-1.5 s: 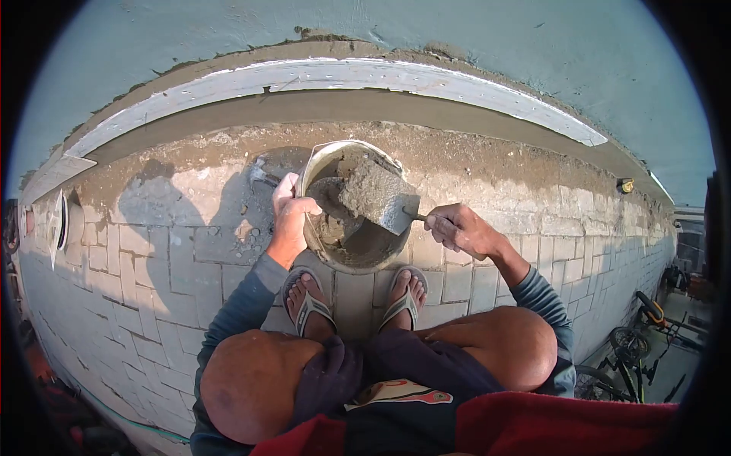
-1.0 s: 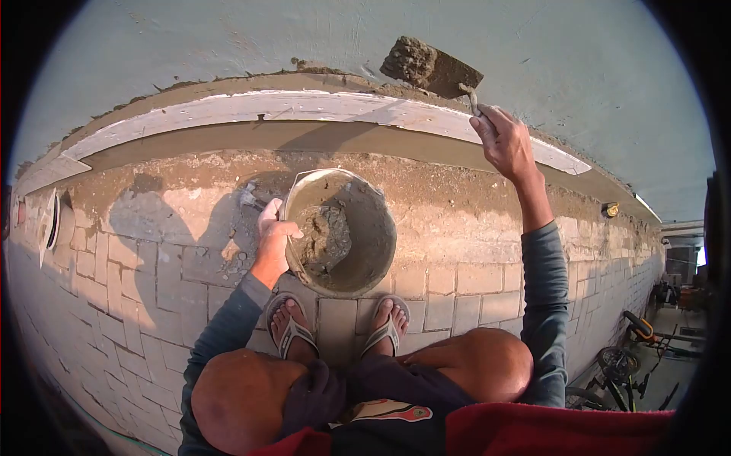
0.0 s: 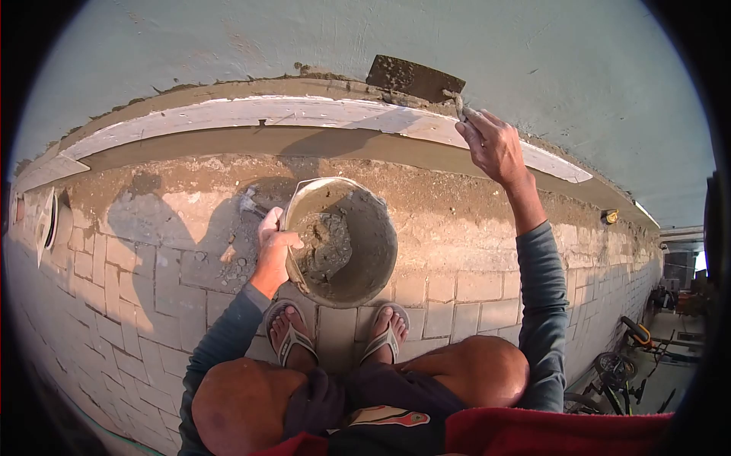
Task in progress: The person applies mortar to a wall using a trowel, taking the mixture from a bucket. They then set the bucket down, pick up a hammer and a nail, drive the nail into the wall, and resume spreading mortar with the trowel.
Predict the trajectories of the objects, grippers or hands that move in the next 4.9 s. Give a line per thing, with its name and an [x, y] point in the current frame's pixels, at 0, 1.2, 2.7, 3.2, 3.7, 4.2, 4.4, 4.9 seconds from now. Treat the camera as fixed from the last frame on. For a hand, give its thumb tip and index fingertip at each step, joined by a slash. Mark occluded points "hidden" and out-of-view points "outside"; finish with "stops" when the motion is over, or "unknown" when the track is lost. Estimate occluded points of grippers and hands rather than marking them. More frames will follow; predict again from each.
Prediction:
steel trowel: [424, 81] [411, 75] [494, 142] [371, 224] [394, 93] [438, 85] [411, 82] [418, 80]
right hand: [462, 119]/[464, 109] [449, 114]/[451, 106] [537, 172]/[535, 186] [417, 252]/[424, 239] [439, 137]/[441, 121] [472, 124]/[472, 113] [450, 120]/[449, 108] [452, 128]/[456, 116]

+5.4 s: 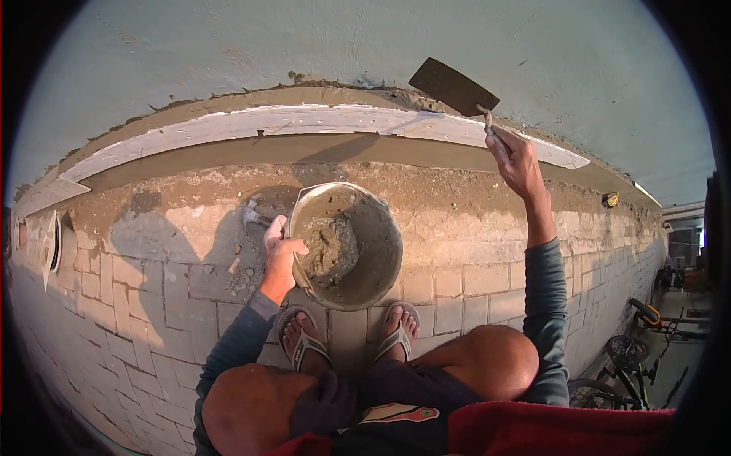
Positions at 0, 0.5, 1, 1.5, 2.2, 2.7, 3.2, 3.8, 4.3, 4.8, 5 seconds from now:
steel trowel: [460, 90] [415, 123] [288, 69] [272, 84] [216, 85] [208, 84] [410, 219] [430, 241] [417, 255] [427, 265] [412, 289]
mortar bucket: [345, 245] [343, 247] [341, 247] [337, 250] [334, 252] [330, 255] [349, 249] [432, 260] [427, 259] [426, 274] [425, 273]
left hand: [304, 243]/[297, 226] [304, 243]/[295, 229] [304, 242]/[292, 234] [304, 241]/[291, 234] [301, 238]/[296, 231] [302, 243]/[297, 234] [317, 242]/[309, 223] [410, 255]/[408, 236] [410, 250]/[404, 235] [421, 259]/[407, 255] [419, 258]/[403, 254]
right hand: [490, 134]/[492, 128] [455, 152]/[459, 152] [336, 112]/[340, 103] [316, 107]/[321, 96] [252, 107]/[262, 99] [246, 108]/[254, 98] [466, 259]/[477, 258] [444, 279]/[443, 278] [440, 290]/[442, 295] [439, 290]/[438, 285] [436, 298]/[438, 311]

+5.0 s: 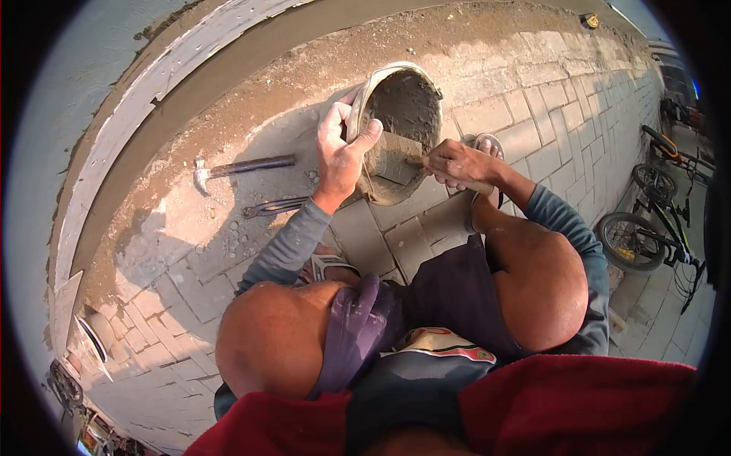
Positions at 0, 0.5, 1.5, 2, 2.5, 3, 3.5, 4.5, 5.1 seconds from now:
steel trowel: [397, 157] [404, 107] outside outside outside outside outside outside outside
mortar bucket: [396, 135] [372, 108] [387, 96] [378, 104] [387, 98] [382, 101] stops
left hand: [380, 120]/[360, 124] [318, 88]/[311, 100] [327, 90]/[327, 107] [311, 112]/[316, 127] [328, 95]/[329, 108] [321, 99]/[323, 114] [316, 102]/[317, 119] stops
right hand: [429, 158]/[439, 171] [459, 120]/[461, 132] outside outside outside outside outside outside outside

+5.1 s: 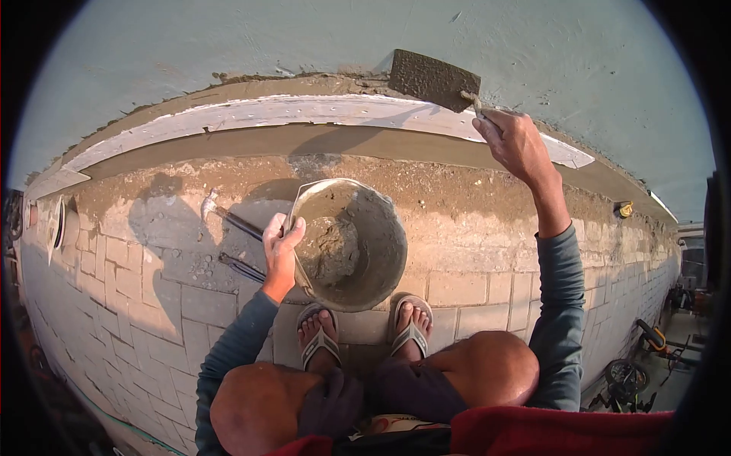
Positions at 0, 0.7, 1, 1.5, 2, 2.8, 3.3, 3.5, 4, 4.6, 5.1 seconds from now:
steel trowel: [441, 83] [401, 73] [407, 62] [380, 110] [440, 116] [497, 128] [376, 74] [384, 67] [402, 64] [362, 67] [374, 215]
left hand: [302, 217]/[295, 228] [303, 218]/[297, 230] [302, 216]/[296, 229] [301, 218]/[295, 230] [301, 215]/[296, 228] [303, 211]/[298, 224] [306, 212]/[300, 223] [304, 213]/[300, 222] [305, 212]/[303, 221] [315, 208]/[311, 216] [320, 203]/[317, 214]
right hand: [479, 120]/[486, 122] [446, 102]/[450, 94] [445, 108]/[449, 97] [421, 140]/[421, 122] [477, 141]/[479, 125] [516, 175]/[523, 161] [422, 112]/[425, 99] [428, 110]/[433, 97] [446, 105]/[449, 94] [413, 98]/[414, 91] [417, 223]/[428, 218]

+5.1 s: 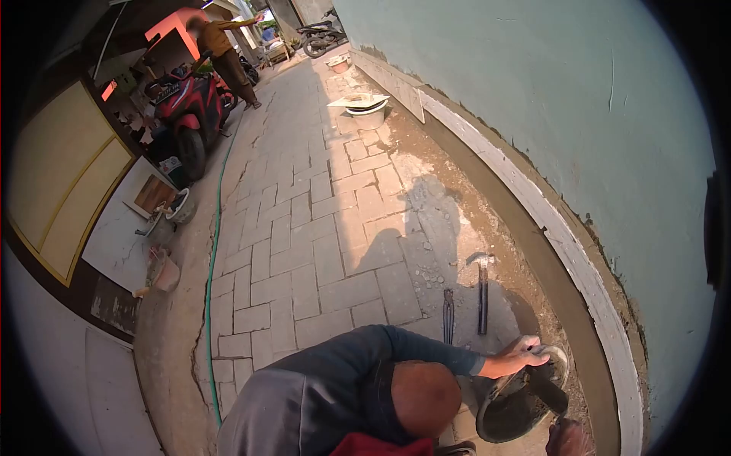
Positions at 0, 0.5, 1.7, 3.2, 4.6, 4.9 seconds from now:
steel trowel: [549, 393] [529, 414] [520, 407] [655, 397] [644, 346] [637, 393]
mortar bucket: [522, 396] [517, 412] [524, 395] stops
left hand: [549, 355]/[536, 357] [553, 387]/[545, 378] [547, 355]/[535, 355] [548, 350]/[537, 350] [551, 355]/[539, 354] [548, 356]/[535, 354]
right hand: [557, 424]/[560, 428] [528, 429]/[532, 428] [527, 446]/[516, 454] unknown

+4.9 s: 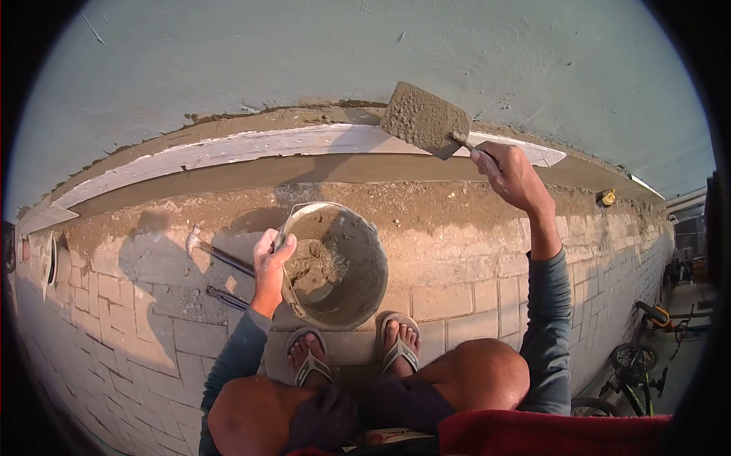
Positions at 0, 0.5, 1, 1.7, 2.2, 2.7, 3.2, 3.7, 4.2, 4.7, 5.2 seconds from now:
steel trowel: [432, 123] [478, 147] [440, 193] [448, 193] [463, 183] [388, 228] [332, 273] stops
mortar bucket: [332, 266] [334, 266] [341, 264] [333, 266] [335, 265] [334, 265] [310, 280] [289, 289] stops
claw hammer: [223, 255] [223, 255] [223, 255] [223, 255] [223, 255] [223, 255] [223, 255] [223, 255] [204, 243] [199, 350] outside
left hand: [293, 233]/[283, 247] [292, 233]/[284, 246] [306, 223]/[298, 235] [289, 225]/[287, 236] [294, 224]/[289, 236] [305, 222]/[294, 237] [275, 254]/[272, 257] [242, 282]/[249, 276] [234, 381]/[219, 379] [231, 380]/[219, 376] outside
right hand: [479, 147]/[484, 153] [517, 147]/[524, 165] [488, 239]/[485, 234] [471, 231]/[470, 247] [484, 211]/[475, 222] [427, 274]/[430, 269] [376, 269]/[370, 255] [235, 264]/[237, 255] [217, 258]/[222, 248] [209, 358]/[226, 357] outside

